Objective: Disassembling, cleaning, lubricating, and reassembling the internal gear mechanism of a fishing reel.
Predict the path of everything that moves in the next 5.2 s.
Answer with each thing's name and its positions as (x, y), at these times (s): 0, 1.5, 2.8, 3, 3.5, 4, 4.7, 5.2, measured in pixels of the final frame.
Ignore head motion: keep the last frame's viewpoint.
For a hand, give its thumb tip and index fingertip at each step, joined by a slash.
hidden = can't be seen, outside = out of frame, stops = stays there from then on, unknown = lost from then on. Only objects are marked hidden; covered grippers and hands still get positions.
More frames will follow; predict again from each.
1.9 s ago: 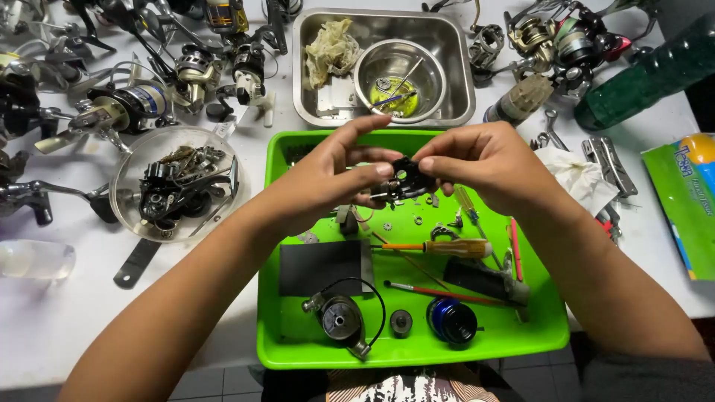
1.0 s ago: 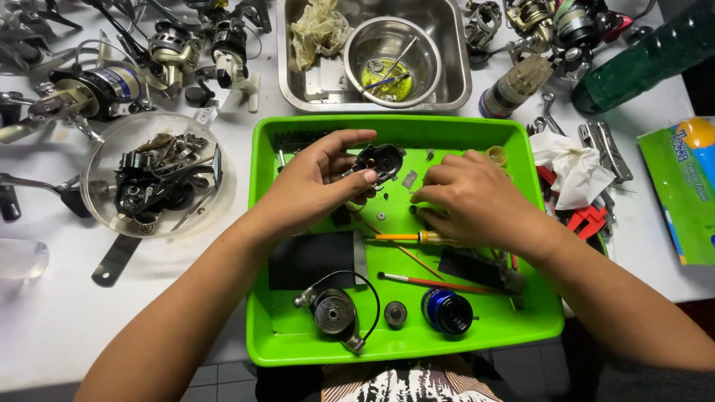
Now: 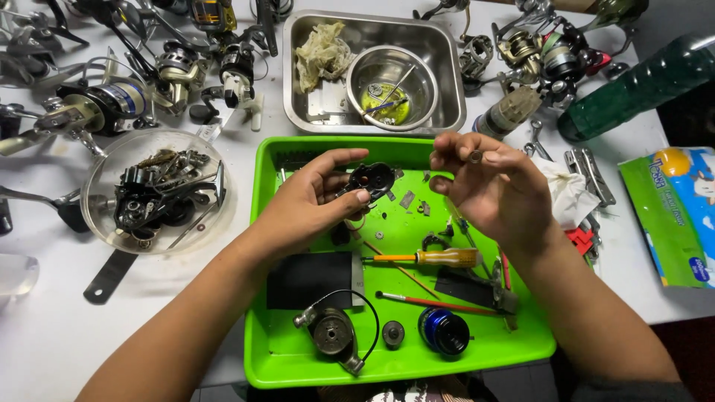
black fishing reel body housing: (368, 182) (346, 200) (336, 199) (337, 198) (346, 209) (353, 220) (340, 187) (350, 177)
small round metal bearing: (476, 156) (413, 192) (368, 188) (371, 189) (380, 198) (383, 205) (416, 187) (408, 186)
left hand: (356, 196)/(357, 153) (373, 210)/(374, 173) (370, 195)/(371, 179) (373, 197)/(369, 188) (382, 208)/(380, 195) (380, 215)/(380, 202) (366, 200)/(362, 139) (360, 199)/(348, 152)
right hand: (489, 159)/(467, 157) (423, 187)/(412, 193) (439, 205)/(429, 179) (521, 201)/(524, 189) (484, 237)/(486, 226) (382, 214)/(388, 200) (419, 196)/(412, 184) (406, 196)/(406, 178)

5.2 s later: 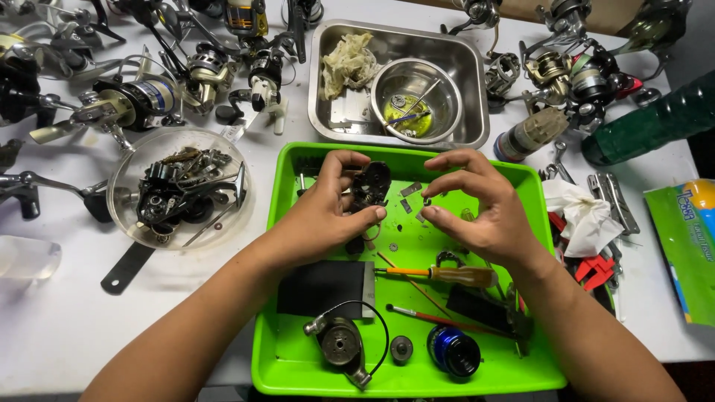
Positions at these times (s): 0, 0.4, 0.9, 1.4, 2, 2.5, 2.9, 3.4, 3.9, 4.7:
black fishing reel body housing: (369, 188) (384, 211) (383, 224) (390, 220) (389, 224) (385, 229) (380, 234) (382, 228) (380, 214) (398, 181)
small round metal bearing: (427, 202) (407, 211) hidden hidden hidden hidden hidden hidden hidden hidden
left hand: (376, 211)/(368, 162) (388, 232)/(396, 188) (390, 246)/(399, 206) (389, 235)/(403, 199) (386, 235)/(400, 200) (387, 240)/(398, 202) (388, 249)/(400, 228) (389, 232)/(402, 213) (393, 223)/(392, 228) (398, 188)/(393, 192)
right hand: (425, 212)/(426, 193) (407, 211)/(413, 202) (398, 222)/(405, 219) (429, 205)/(435, 204) (429, 212)/(435, 189) (406, 227)/(407, 224) (398, 243)/(393, 227) (407, 223)/(413, 213) (394, 220)/(405, 216) (519, 274)/(515, 250)

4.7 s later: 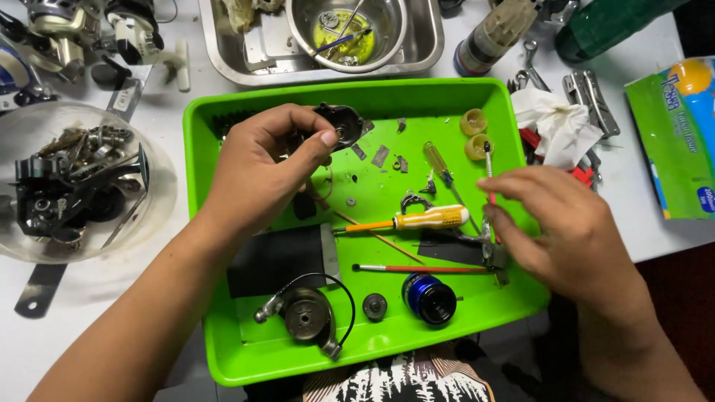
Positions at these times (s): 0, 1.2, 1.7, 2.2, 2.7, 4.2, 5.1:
black fishing reel body housing: (333, 127) (322, 137) (335, 158) stops
thin wooden stick: (380, 238) (492, 133) (415, 122) (421, 128) (418, 128) (414, 143) (423, 142)
left hand: (334, 136)/(330, 142) (325, 138)/(325, 149) (339, 159)/(339, 170) stops
right hand: (490, 211)/(483, 185) (461, 181)/(447, 181) (386, 146)/(388, 136) (390, 151)/(393, 140) (386, 154)/(390, 141) (380, 163)/(383, 152) (385, 159)/(389, 150)

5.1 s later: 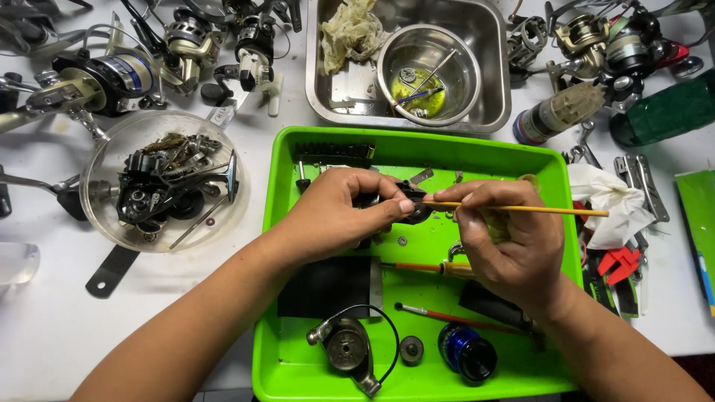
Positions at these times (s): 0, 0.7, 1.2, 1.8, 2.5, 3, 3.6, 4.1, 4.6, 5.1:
black fishing reel body housing: (406, 203) (405, 202) (406, 202) (402, 204) (403, 195) (404, 198) (400, 203) (389, 202) (385, 210) (387, 213)
thin wooden stick: (515, 208) (510, 206) (538, 202) (426, 193) (438, 293) (431, 302) stops
left hand: (412, 205)/(410, 211) (412, 205)/(407, 212) (412, 205)/(405, 212) (411, 214)/(406, 220) (405, 196)/(401, 202) (405, 196)/(400, 201) (405, 198)/(402, 203) (392, 192)/(401, 182) (383, 208)/(403, 178) (390, 215)/(407, 182)
right hand: (463, 212)/(469, 206) (458, 213)/(467, 203) (481, 202)/(482, 200) (424, 216)/(431, 214) (451, 321)/(467, 306) (479, 224)/(465, 161) (415, 206)/(420, 197) (413, 202)/(422, 196) (397, 217)/(406, 210) (399, 216)/(406, 220)

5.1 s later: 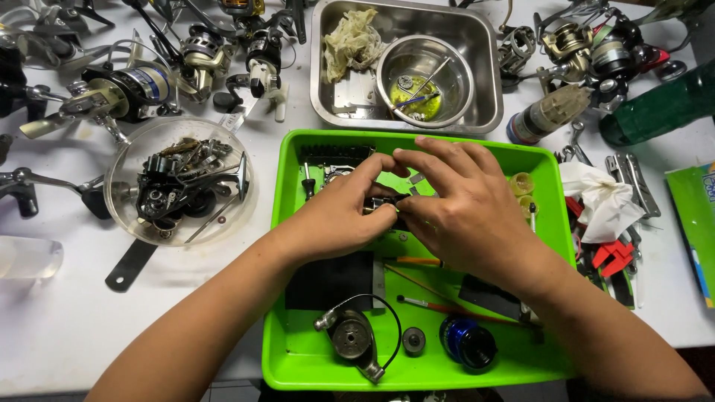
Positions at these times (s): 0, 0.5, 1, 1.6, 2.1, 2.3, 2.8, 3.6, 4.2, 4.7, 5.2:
black fishing reel body housing: (388, 205) (396, 206) (395, 201) (399, 201) (400, 200) (400, 201) (398, 204) (384, 156) (397, 191) (395, 186) (393, 178)
left hand: (390, 206)/(406, 177) (397, 206)/(409, 172) (393, 198)/(407, 166) (397, 206)/(411, 171) (399, 207)/(413, 169) (400, 212)/(418, 168) (401, 210)/(419, 164) (369, 161)/(369, 117) (383, 187)/(397, 149) (377, 184)/(392, 149) (373, 176)/(386, 143)
right hand: (398, 207)/(405, 211) (408, 213)/(415, 161) (412, 198)/(411, 156) (415, 197)/(409, 164) (414, 194)/(412, 166) (409, 195)/(408, 178) (409, 195)/(411, 186) (580, 126)/(598, 90) (393, 34)/(379, 30) (365, 36)/(359, 33) (369, 25)/(364, 26)

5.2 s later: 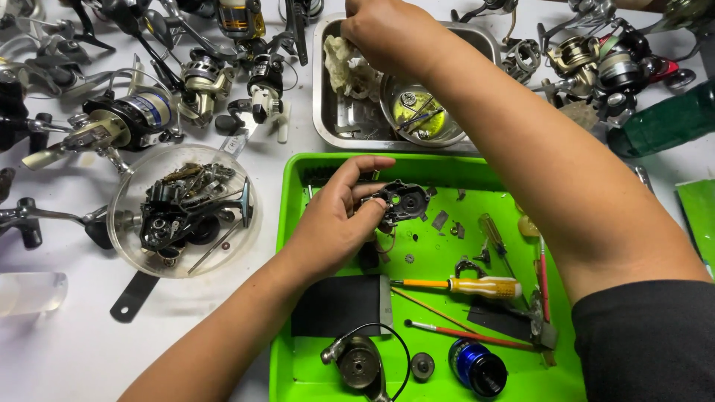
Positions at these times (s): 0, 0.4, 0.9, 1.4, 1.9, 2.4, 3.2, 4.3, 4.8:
black fishing reel body housing: (399, 203) (397, 201) (396, 200) (394, 196) (390, 199) (391, 200) (402, 221) (398, 227) (399, 231)
thin wooden stick: (436, 312) (436, 312) (436, 312) (436, 312) (395, 291) (446, 303) (495, 173) (466, 219) (459, 242)
yellow screwdriver: (459, 286) (459, 286) (459, 286) (459, 286) (447, 298) (436, 311) (451, 315) stops
left hand: (379, 202)/(392, 167) (378, 200)/(391, 165) (368, 199)/(380, 157) (374, 196)/(389, 161) (370, 202)/(383, 159) (371, 203)/(383, 161) (410, 253)/(409, 200) (421, 263)/(419, 203) (421, 267)/(421, 205)

